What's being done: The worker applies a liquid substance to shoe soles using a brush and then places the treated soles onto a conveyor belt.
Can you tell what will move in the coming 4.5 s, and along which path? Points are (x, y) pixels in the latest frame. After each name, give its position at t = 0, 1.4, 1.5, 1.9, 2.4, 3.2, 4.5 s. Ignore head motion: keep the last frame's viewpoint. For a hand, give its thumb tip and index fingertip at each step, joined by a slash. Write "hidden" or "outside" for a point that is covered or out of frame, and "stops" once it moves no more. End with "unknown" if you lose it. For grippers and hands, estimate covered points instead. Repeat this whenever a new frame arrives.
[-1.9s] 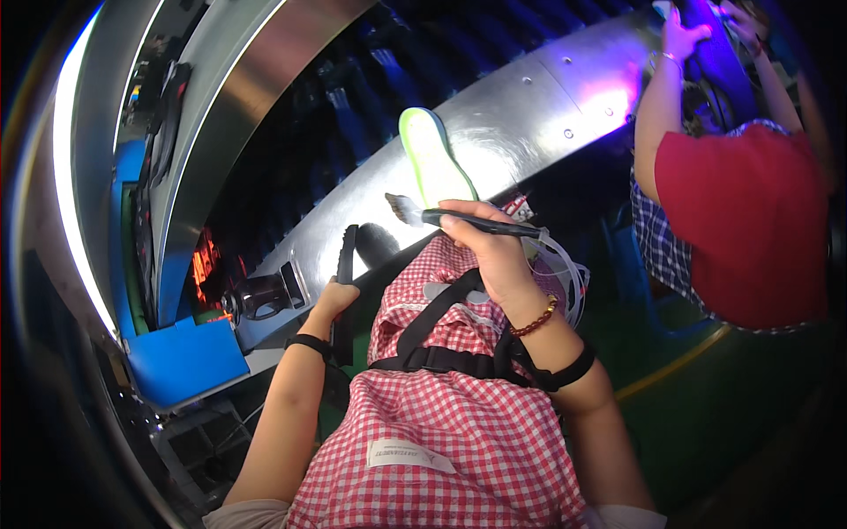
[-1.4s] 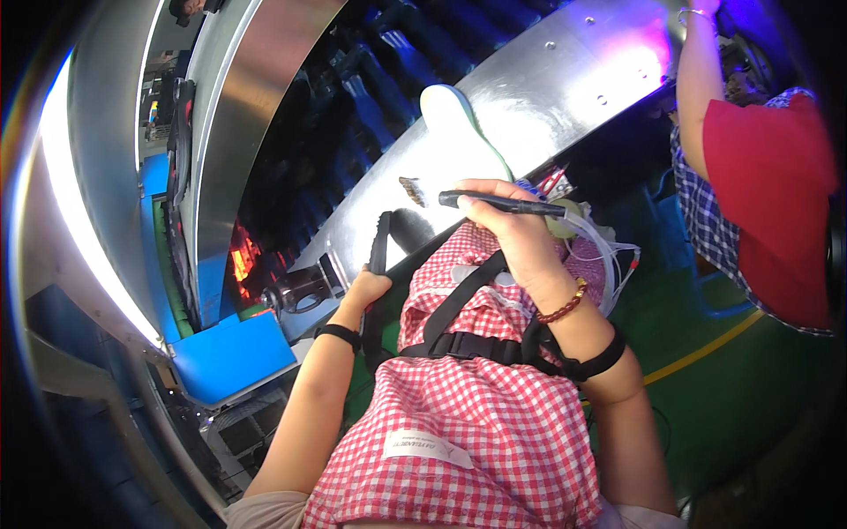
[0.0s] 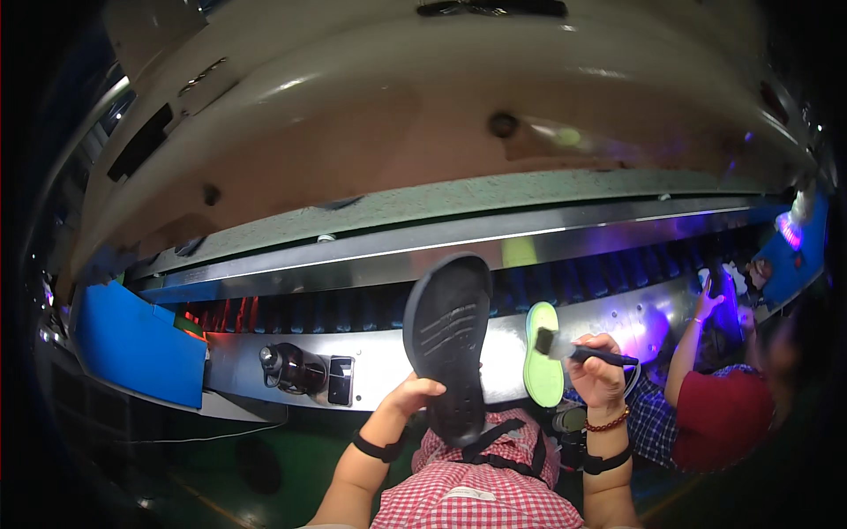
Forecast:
black-handled glue brush with tube: (586, 353) (478, 356) (476, 385) (522, 347) (489, 370) (507, 376) (534, 386)
black shoe sole with red accent: (450, 346) (479, 366) (468, 362) (480, 365) (478, 352) (434, 313) (412, 294)
left hand: (442, 392)/(470, 356) (433, 351)/(476, 341) (421, 352)/(463, 341) (424, 345)/(490, 339) (417, 331)/(479, 320) (367, 322)/(452, 293) (342, 301)/(424, 267)
right hand: (587, 366)/(591, 344) (468, 355)/(468, 341) (470, 388)/(469, 374) (512, 357)/(510, 342) (485, 378)/(480, 363) (496, 390)/(493, 372) (525, 403)/(518, 388)

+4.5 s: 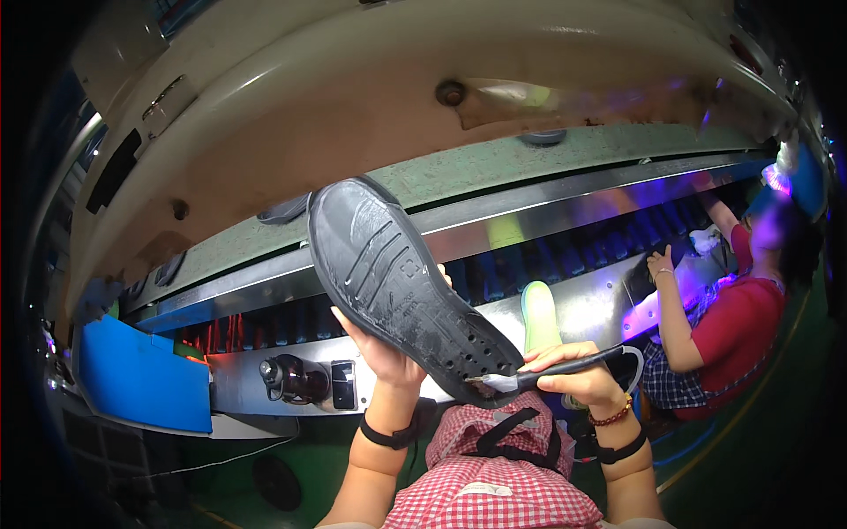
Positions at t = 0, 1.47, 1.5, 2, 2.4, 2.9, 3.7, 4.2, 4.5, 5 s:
black-handled glue brush with tube: (545, 370) (551, 401) (551, 405) (561, 369) (565, 376) (530, 369) (508, 422) (527, 385) (535, 390) (547, 370)
black shoe sole with red accent: (404, 291) (508, 357) (508, 360) (493, 349) (477, 344) (471, 373) (431, 346) (403, 333) (397, 327) (398, 314)
left hand: (331, 308)/(413, 260) (454, 362)/(486, 365) (451, 363)/(485, 365) (409, 362)/(440, 355) (371, 363)/(398, 352) (405, 333)/(476, 318) (351, 340)/(423, 299) (318, 347)/(381, 279) (310, 340)/(376, 272) (303, 326)/(383, 259)
right hand: (538, 390)/(528, 375) (554, 412)/(537, 407) (558, 417)/(540, 412) (561, 382)/(549, 374) (560, 391)/(553, 378) (517, 381)/(512, 366) (497, 433)/(489, 424) (517, 402)/(512, 386) (528, 403)/(521, 392) (546, 385)/(537, 370)

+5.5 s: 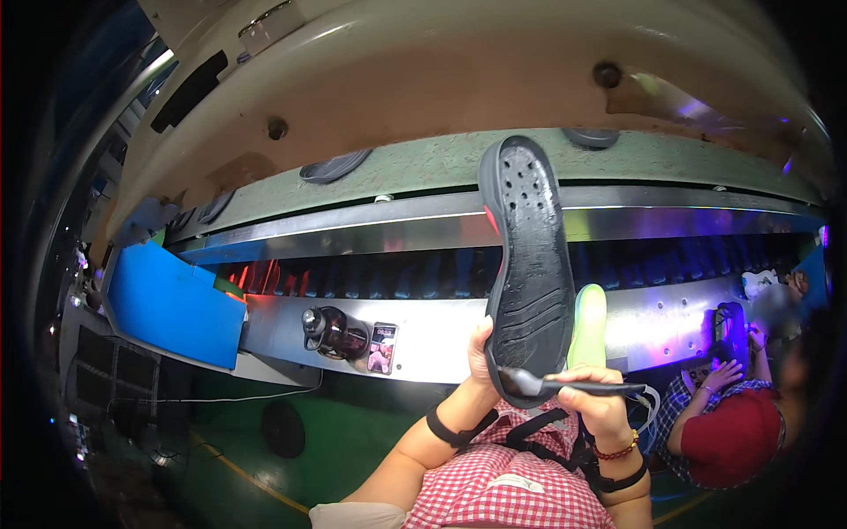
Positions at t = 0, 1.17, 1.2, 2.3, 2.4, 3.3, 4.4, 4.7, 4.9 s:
black-handled glue brush with tube: (569, 387) (575, 402) (571, 406) (609, 383) (610, 387) (593, 358) (669, 382) (660, 392) (655, 389)
black shoe sole with red accent: (529, 271) (588, 328) (588, 331) (556, 350) (556, 347) (557, 341) (575, 302) (584, 296) (597, 263)
left hand: (480, 316)/(536, 298) (543, 318)/(567, 326) (549, 318)/(571, 329) (529, 338)/(541, 338) (526, 347)/(537, 342) (527, 335)/(555, 348) (531, 296)/(564, 310) (535, 293)/(569, 307) (561, 259)/(603, 275)
right hand: (561, 394)/(556, 379) (569, 424)/(555, 413) (568, 421)/(552, 411) (615, 393)/(593, 385) (616, 392)/(594, 388) (586, 363)/(580, 355) (706, 393)/(685, 382) (699, 399)/(677, 391) (693, 394)/(670, 386)

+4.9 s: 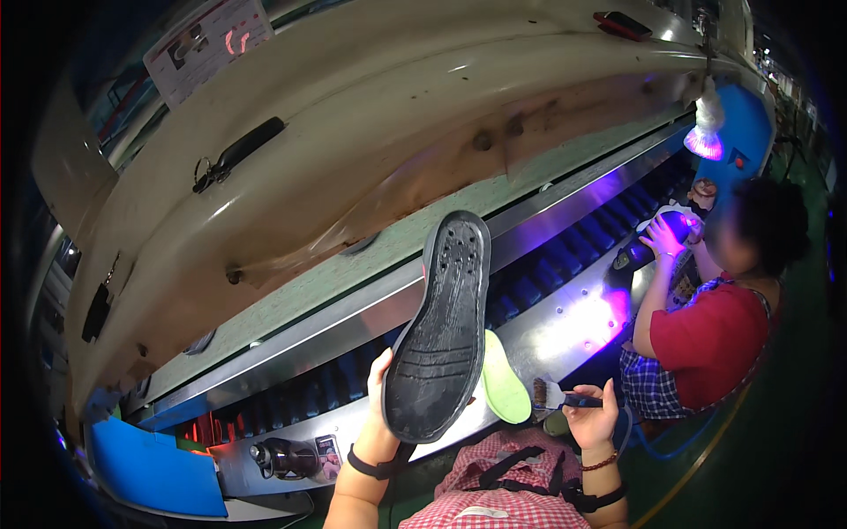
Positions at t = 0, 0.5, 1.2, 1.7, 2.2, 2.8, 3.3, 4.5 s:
black-handled glue brush with tube: (569, 398) (558, 409) (536, 413) (529, 411) (521, 411) (520, 403) (520, 406) (525, 383)
black shoe sole with red accent: (441, 328) (422, 246) (406, 170) (372, 245) stops
black shoe sole with red accent: (360, 245) (360, 245) (360, 245) (407, 254) (356, 289) (265, 308) (264, 275) (330, 326)
left hand: (392, 348)/(443, 341) (412, 189)/(463, 198) (407, 205)/(397, 190) (364, 291)/(363, 293) (334, 358)/(354, 336) (248, 339)/(263, 330) (251, 298)/(250, 291) (312, 399)/(321, 374)
right hand: (616, 379)/(582, 389) (608, 389)/(572, 400) (582, 393)/(546, 404) (575, 388)/(541, 403) (565, 387)/(530, 402) (560, 379)/(529, 396) (564, 378)/(530, 395) (557, 372)/(532, 378)

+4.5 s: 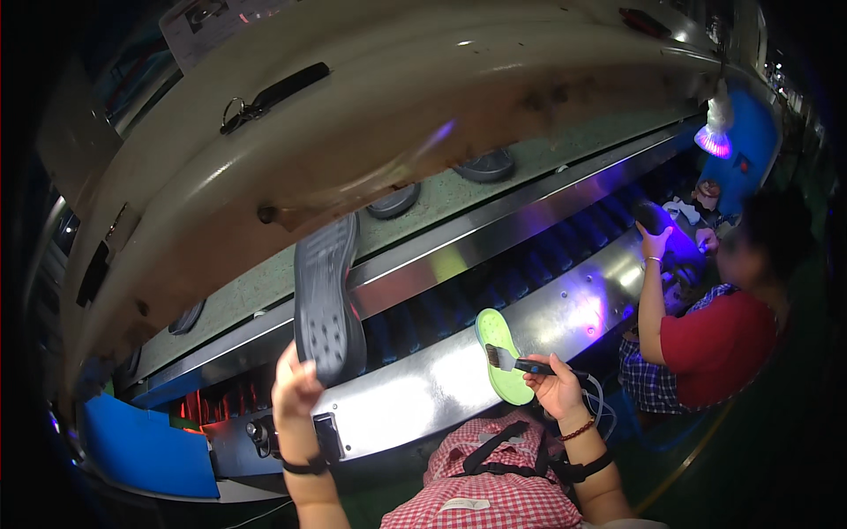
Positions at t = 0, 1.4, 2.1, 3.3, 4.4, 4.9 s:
black-handled glue brush with tube: (523, 364) (552, 341) (544, 338) (481, 379) (428, 350) (458, 418)
black shoe sole with red accent: (327, 294) (409, 311) (405, 362) (429, 367) (438, 385) (410, 385)
left hand: (304, 368)/(314, 343) (441, 286)/(433, 285) (395, 389)/(385, 371) (367, 370)/(427, 348) (381, 383)/(426, 361) (351, 386)/(406, 359)
right hand: (557, 354)/(531, 358) (565, 351)/(565, 336) (552, 342)/(550, 329) (483, 390)/(474, 375) (418, 357)/(414, 348) (458, 429)/(447, 420)

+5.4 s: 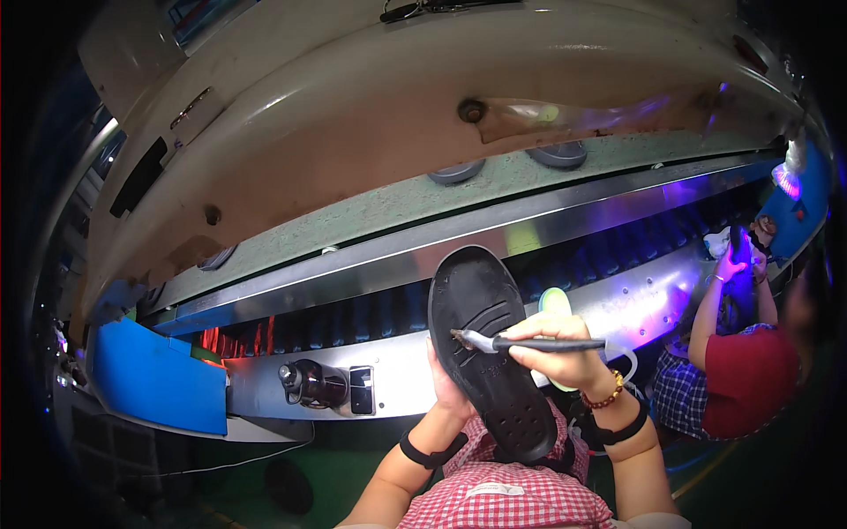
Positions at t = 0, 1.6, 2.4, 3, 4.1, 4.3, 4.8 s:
black-handled glue brush with tube: (527, 344) (552, 369) (547, 409) (561, 417) (571, 391) (573, 363) (539, 368)
black shoe sole with red accent: (487, 352) (402, 308) (465, 282) (535, 339) (502, 359) (494, 352) (484, 369)
left hand: (421, 340)/(485, 319) (337, 337)/(405, 275) (431, 356)/(478, 323) (489, 375)/(512, 359) (415, 375)/(437, 371) (403, 376)/(427, 371) (416, 334)/(485, 315)
right hand: (517, 354)/(511, 338) (544, 395)/(536, 379) (538, 420)/(525, 404) (557, 432)/(539, 426) (577, 402)/(566, 394) (572, 380)/(564, 369) (530, 380)/(523, 368)

